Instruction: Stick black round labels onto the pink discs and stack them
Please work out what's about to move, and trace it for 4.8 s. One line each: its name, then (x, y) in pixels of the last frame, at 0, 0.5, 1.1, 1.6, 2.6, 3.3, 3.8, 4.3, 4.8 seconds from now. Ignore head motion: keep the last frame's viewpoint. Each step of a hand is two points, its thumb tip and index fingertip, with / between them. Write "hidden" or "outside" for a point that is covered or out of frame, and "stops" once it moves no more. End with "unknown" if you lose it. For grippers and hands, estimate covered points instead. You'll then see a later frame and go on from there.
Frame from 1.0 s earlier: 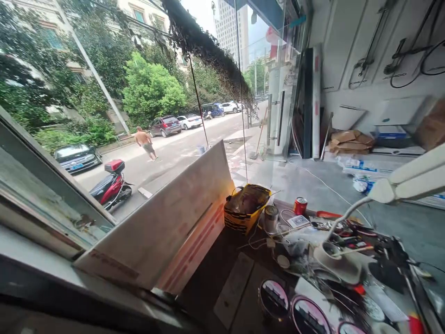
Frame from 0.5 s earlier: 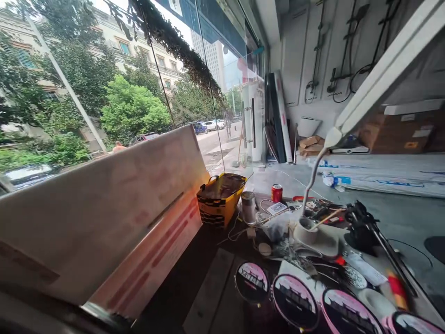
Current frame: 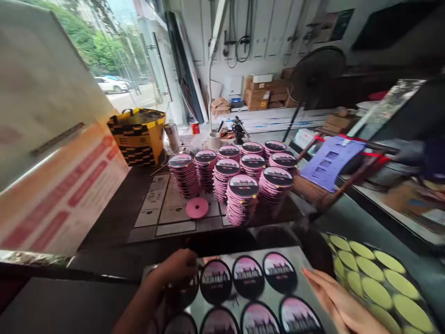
pink disc with center hole: (197, 208) (197, 208) (197, 208) (197, 208) (197, 208) (197, 208) (197, 208) (211, 237) (229, 265)
black and pink round label: (280, 273) (280, 273) (280, 273) (280, 273) (262, 254) (266, 254) (256, 255) (243, 257) (227, 259)
left hand: (200, 267)/(195, 270) (260, 260)/(266, 242) (255, 258)/(257, 240) (257, 259)/(258, 240) (255, 256)/(257, 239) (257, 265)/(258, 237) (196, 213)/(194, 205) (201, 229)/(198, 222) (217, 279)/(216, 240)
right hand: (308, 270)/(307, 272) (280, 253)/(280, 249) (263, 239)/(263, 241) (266, 240)/(266, 244) (265, 240)/(264, 245) (275, 253)/(271, 256) unknown

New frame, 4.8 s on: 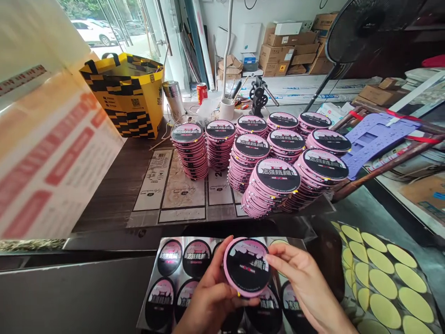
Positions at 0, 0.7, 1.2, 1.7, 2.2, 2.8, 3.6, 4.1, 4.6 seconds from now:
left hand: (238, 295)/(233, 239) (249, 300)/(238, 240) (245, 288)/(236, 240) (244, 287)/(235, 240) (246, 288)/(235, 242) (245, 288)/(234, 240) (240, 278)/(232, 241) (233, 253)/(239, 241) (244, 261)/(234, 242)
right hand: (265, 255)/(265, 256) (263, 256)/(264, 256) (263, 258)/(265, 258) (264, 259)/(265, 259) (264, 260)/(266, 262) (265, 261)/(267, 264) (261, 251)/(258, 256) (263, 235)/(256, 249) (251, 297)/(249, 236)

